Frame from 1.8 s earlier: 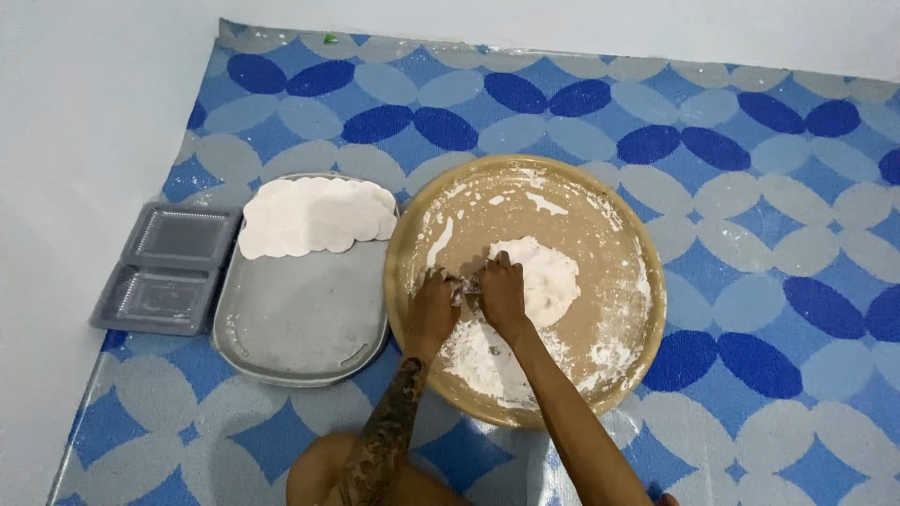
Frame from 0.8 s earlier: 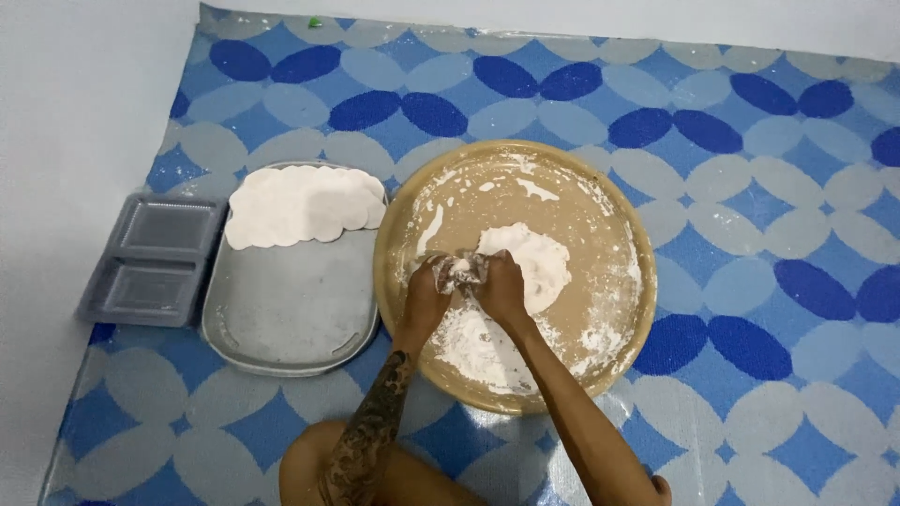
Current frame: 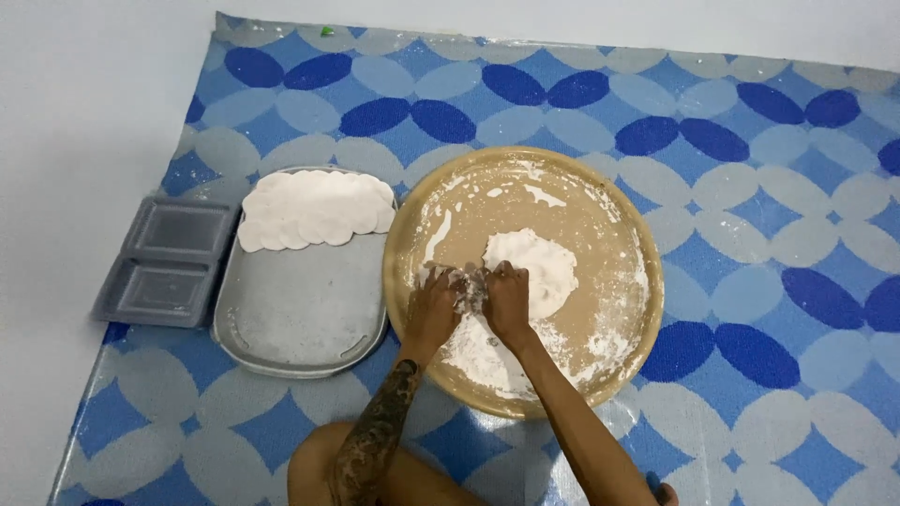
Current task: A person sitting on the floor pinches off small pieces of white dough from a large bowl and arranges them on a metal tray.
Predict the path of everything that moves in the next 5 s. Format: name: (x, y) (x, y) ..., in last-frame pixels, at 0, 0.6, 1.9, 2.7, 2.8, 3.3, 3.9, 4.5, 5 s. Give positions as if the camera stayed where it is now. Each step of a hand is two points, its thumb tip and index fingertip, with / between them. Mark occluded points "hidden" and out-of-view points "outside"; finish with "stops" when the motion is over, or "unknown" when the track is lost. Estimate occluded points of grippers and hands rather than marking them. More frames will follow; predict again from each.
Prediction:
left hand: (459, 311)/(457, 292) (463, 302)/(458, 282) (472, 316)/(460, 276) (470, 321)/(456, 272) (473, 319)/(459, 276) (470, 314)/(462, 287) (473, 289)/(465, 275) (477, 289)/(463, 281) (471, 277)/(447, 260)

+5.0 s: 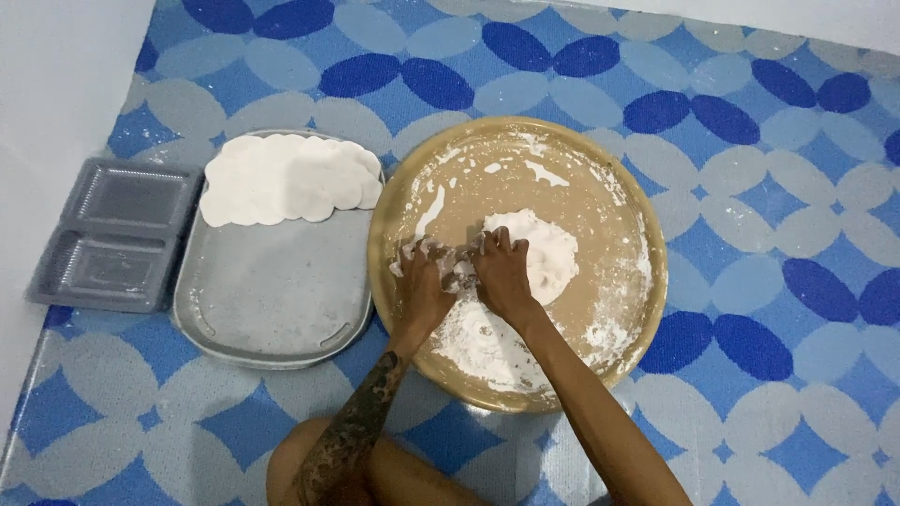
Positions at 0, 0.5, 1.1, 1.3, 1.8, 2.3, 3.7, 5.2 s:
small white dough piece: (463, 268) (465, 260) (468, 263) (469, 265) (488, 296) (493, 303) (479, 307) (491, 279)
left hand: (460, 263)/(433, 242) (450, 276)/(453, 254) (459, 292)/(459, 248) (465, 290)/(450, 249) (440, 279)/(435, 244) (450, 283)/(443, 250) (454, 299)/(451, 277) (473, 303)/(471, 277)
right hand: (487, 281)/(477, 263) (480, 277)/(485, 268) (481, 272)/(478, 262) (481, 271)/(478, 260) (494, 305)/(495, 295) (501, 315)/(490, 308) (494, 323)/(491, 300) (500, 299)/(497, 290)

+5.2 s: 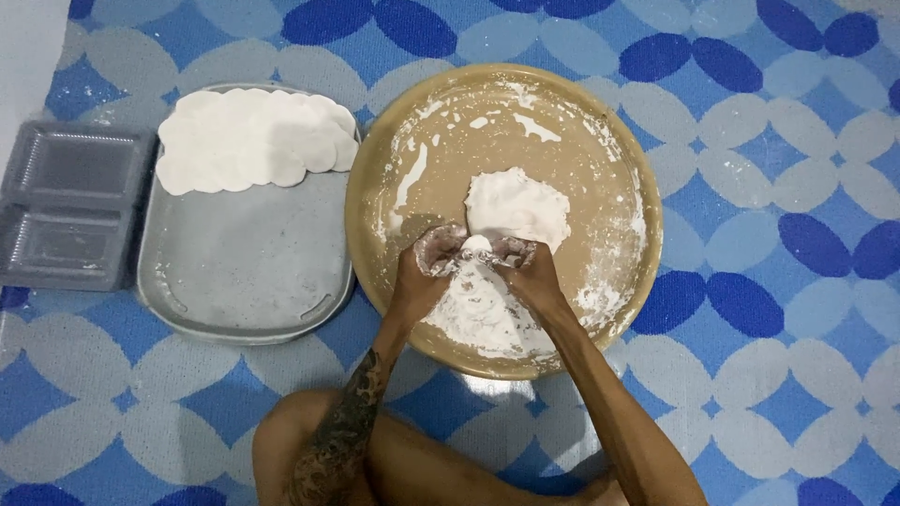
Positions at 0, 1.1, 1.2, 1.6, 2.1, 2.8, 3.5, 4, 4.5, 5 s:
left hand: (458, 271)/(455, 243) (467, 261)/(459, 234) (467, 269)/(454, 229) (469, 267)/(453, 223) (466, 269)/(444, 226) (468, 260)/(459, 228) (461, 261)/(443, 222) (461, 259)/(446, 222) (466, 259)/(446, 219) (460, 255)/(455, 230)
right hand: (487, 267)/(484, 258) (491, 264)/(488, 255) (494, 256)/(492, 251) (494, 254)/(494, 245) stops

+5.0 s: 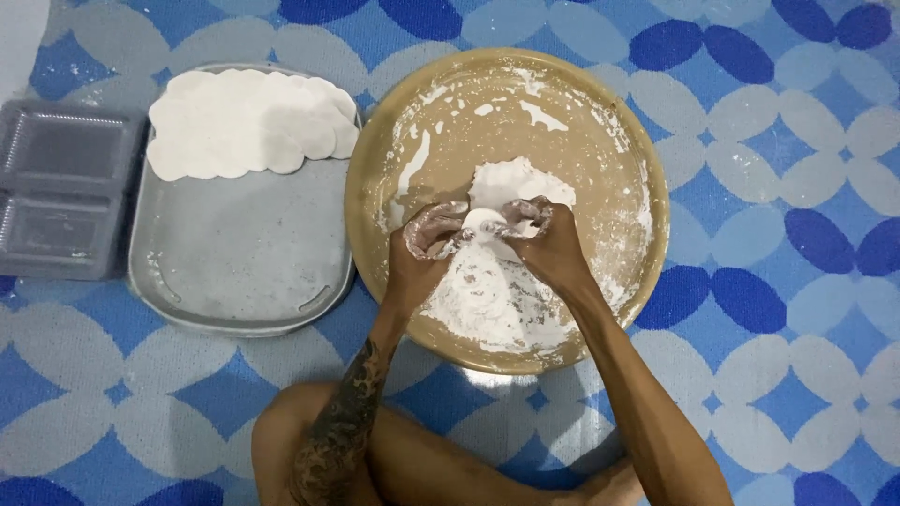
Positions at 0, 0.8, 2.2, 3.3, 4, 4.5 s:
left hand: (465, 242)/(460, 216) (467, 239)/(451, 201) (464, 244)/(458, 205) (459, 247)/(451, 208) (467, 237)/(453, 199) (461, 237)/(448, 199)
right hand: (499, 235)/(503, 229) (497, 231)/(500, 215) (491, 233)/(497, 210) (500, 231)/(498, 218) (494, 231)/(498, 209) (498, 230)/(500, 207)

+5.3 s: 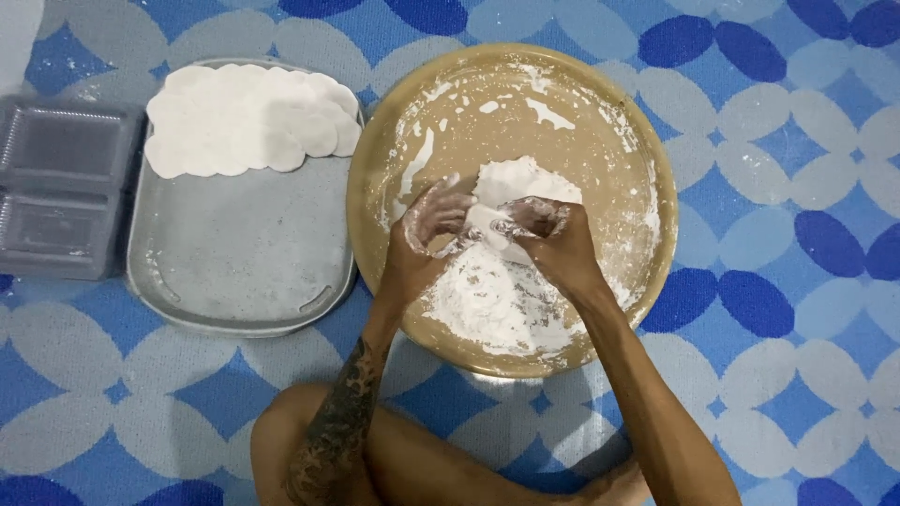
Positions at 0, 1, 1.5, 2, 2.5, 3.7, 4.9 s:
small white dough piece: (488, 225) (320, 173) (309, 155) stops
small white dough piece: hidden hidden hidden hidden hidden (537, 166) (512, 158)
left hand: (472, 242)/(451, 180) (298, 176)/(288, 158) (304, 153)/(284, 137) (497, 223)/(479, 171) (505, 223)/(482, 167) (510, 219)/(481, 173) (459, 242)/(450, 205)
right hand: (510, 235)/(506, 213) (346, 173)/(341, 166) (389, 159)/(397, 141) (515, 182)/(523, 170) (521, 179)/(530, 167) (542, 176)/(540, 160) (518, 161)/(514, 148)

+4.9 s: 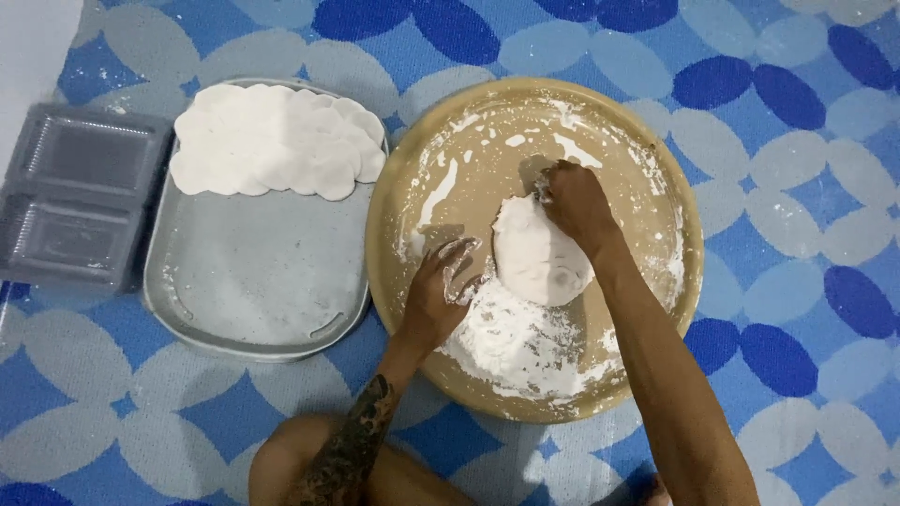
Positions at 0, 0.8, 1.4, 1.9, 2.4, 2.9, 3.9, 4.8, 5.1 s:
small white dough piece: (541, 193) (504, 256) (495, 273) (491, 277) (502, 272) (483, 262) (464, 267) (470, 263) (472, 261)
left hand: (483, 281)/(476, 243) (485, 285)/(485, 256) (486, 290)/(491, 269) (464, 288)/(466, 265) (467, 301)/(460, 254) (444, 269)/(436, 243) (437, 273)/(432, 241) (438, 266)/(435, 244) (437, 264)/(430, 242)
right hand: (548, 196)/(544, 183) (515, 270)/(519, 248) (495, 282)/(490, 265) (501, 279)/(495, 264) (513, 273)/(505, 261) (481, 269)/(478, 257) (472, 287)/(469, 267) (484, 261)/(475, 257) (471, 282)/(479, 252)

